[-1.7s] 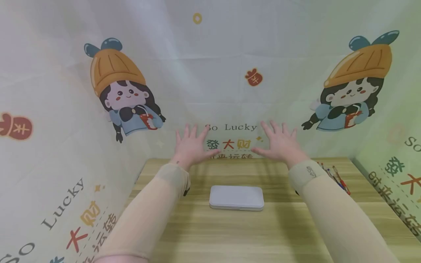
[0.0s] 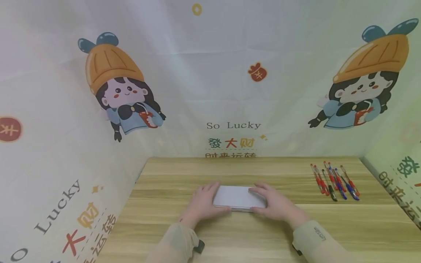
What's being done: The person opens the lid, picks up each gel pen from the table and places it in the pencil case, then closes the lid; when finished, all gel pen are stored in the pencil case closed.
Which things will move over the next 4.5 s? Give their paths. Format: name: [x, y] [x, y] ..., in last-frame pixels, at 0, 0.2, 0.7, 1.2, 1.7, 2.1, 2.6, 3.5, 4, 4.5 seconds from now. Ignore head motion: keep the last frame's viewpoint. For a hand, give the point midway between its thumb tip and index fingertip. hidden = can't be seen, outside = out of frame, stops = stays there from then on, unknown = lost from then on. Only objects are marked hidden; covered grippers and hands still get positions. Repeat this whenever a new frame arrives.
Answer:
right hand: [242, 194] [242, 196] [242, 197] [242, 196] [242, 195] [246, 189] [247, 175] [245, 162] [245, 162] [263, 160]

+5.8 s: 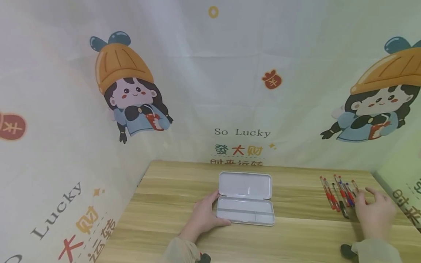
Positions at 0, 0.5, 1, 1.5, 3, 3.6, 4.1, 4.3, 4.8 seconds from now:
red gel pen: [357, 188] [357, 188] [357, 188] [361, 197] hidden [328, 178] [288, 182] [275, 186] [256, 196]
right hand: [349, 187] [359, 196] [357, 200] [356, 202] unknown

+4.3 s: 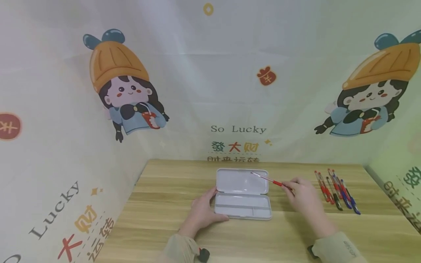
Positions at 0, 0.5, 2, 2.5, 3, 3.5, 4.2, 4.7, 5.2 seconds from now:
red gel pen: [271, 181] [253, 191] [246, 198] stops
right hand: [272, 182] [256, 190] [250, 195] [253, 184] [278, 172] [307, 173] [339, 186] [340, 193] [339, 197]

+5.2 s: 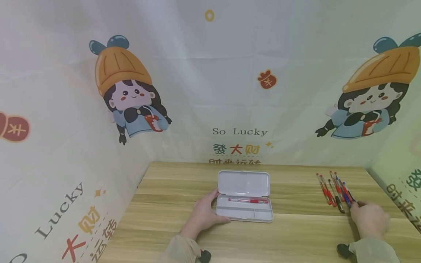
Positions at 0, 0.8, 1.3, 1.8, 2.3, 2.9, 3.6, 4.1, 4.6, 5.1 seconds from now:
blue gel pen: [351, 197] [347, 191] [321, 178] [295, 178] [271, 180] [252, 190] [247, 200] stops
right hand: [342, 199] [335, 190] [311, 180] [288, 178] [267, 181] [250, 190] [244, 197] [244, 199] [247, 193] [264, 177]

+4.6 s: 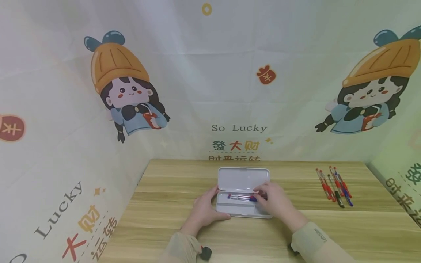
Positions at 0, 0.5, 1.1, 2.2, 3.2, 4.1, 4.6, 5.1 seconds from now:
red gel pen: [343, 183] [343, 183] [343, 183] [343, 183] [343, 183] [344, 184] [344, 184] [332, 176]
right hand: [247, 189] [264, 174] [289, 170] [325, 174] [337, 187] [336, 192] [341, 190] [328, 180]

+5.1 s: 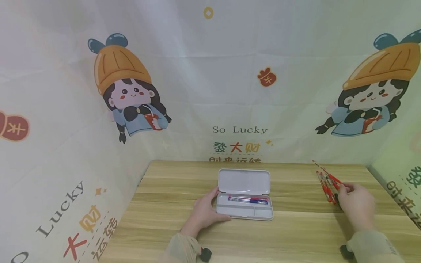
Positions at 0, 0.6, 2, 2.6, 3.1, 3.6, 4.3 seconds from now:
red gel pen: [332, 178] [298, 173] [247, 194] [246, 201] [244, 204] stops
right hand: [329, 182] [298, 177] [256, 193] [252, 197] [252, 200] [254, 199] [278, 182]

